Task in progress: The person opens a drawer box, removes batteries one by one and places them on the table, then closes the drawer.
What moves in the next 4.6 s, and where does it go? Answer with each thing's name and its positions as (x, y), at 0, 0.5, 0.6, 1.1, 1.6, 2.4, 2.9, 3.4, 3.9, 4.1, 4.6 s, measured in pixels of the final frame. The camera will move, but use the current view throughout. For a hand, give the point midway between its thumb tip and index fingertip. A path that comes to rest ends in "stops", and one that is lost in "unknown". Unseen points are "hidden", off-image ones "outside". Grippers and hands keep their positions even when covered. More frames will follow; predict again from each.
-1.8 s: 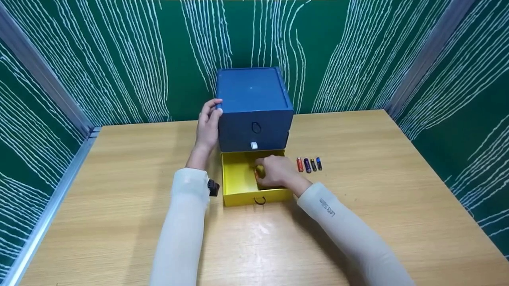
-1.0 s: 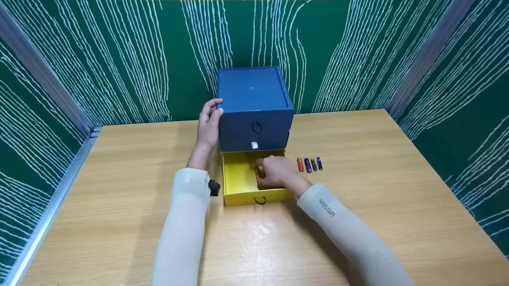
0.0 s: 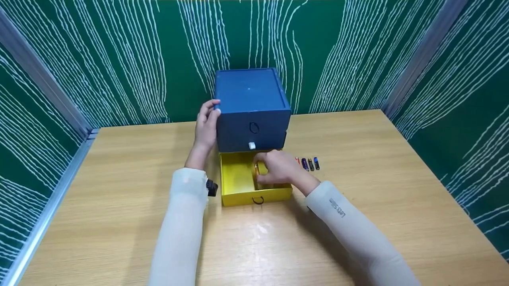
orange battery: (257, 169) (264, 167) (265, 166) (282, 159) (296, 158) (309, 159) (315, 160) (319, 162) stops
right hand: (266, 170) (273, 167) (275, 166) (290, 160) (304, 158) (319, 160) (324, 160) (327, 161) (329, 162) stops

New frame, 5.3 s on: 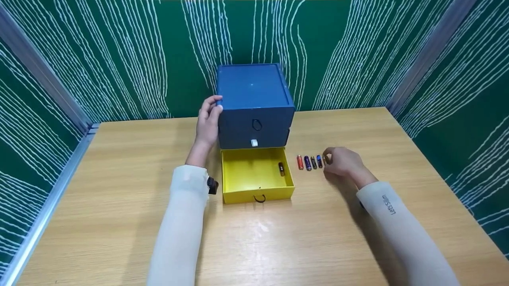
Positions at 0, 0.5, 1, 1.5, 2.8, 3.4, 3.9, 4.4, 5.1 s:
right hand: (335, 160) (334, 157) (325, 157) (312, 155) (288, 167) (294, 167) (294, 167) (295, 167) (286, 165)

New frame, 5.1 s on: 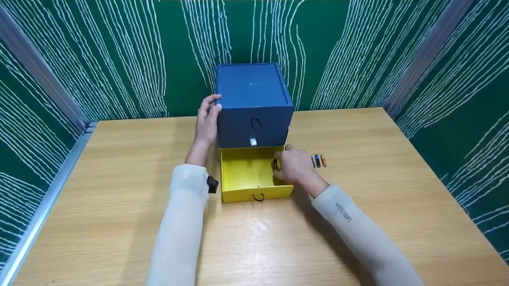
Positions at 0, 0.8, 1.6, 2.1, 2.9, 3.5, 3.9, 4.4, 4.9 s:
black and gold battery: (275, 164) (274, 162) (283, 159) (287, 158) (295, 156) (298, 158) (297, 158) stops
right hand: (285, 164) (283, 161) (291, 157) (297, 158) (302, 155) (305, 156) (304, 158) stops

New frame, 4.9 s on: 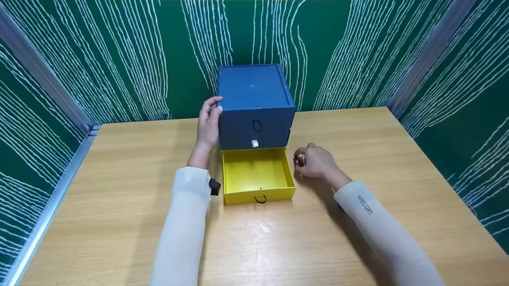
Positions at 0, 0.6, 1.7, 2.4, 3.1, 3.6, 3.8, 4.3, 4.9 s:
right hand: (305, 161) (305, 162) (308, 155) (307, 160) (292, 177) (276, 195) (273, 197) (272, 201) (270, 204)

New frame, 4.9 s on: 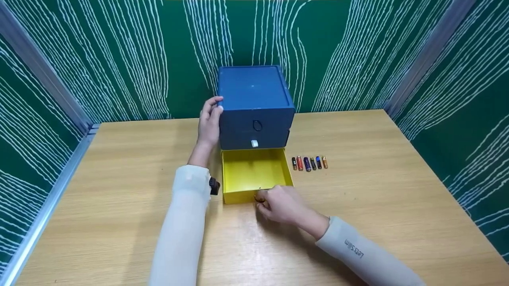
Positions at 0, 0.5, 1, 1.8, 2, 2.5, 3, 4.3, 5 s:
yellow drawer: (257, 176) (257, 177) (257, 176) (257, 175) (257, 174) (256, 173) (256, 171) (254, 164) (253, 160)
right hand: (269, 203) (269, 202) (270, 204) (269, 199) (269, 197) (269, 196) (268, 192) (265, 178) (263, 172)

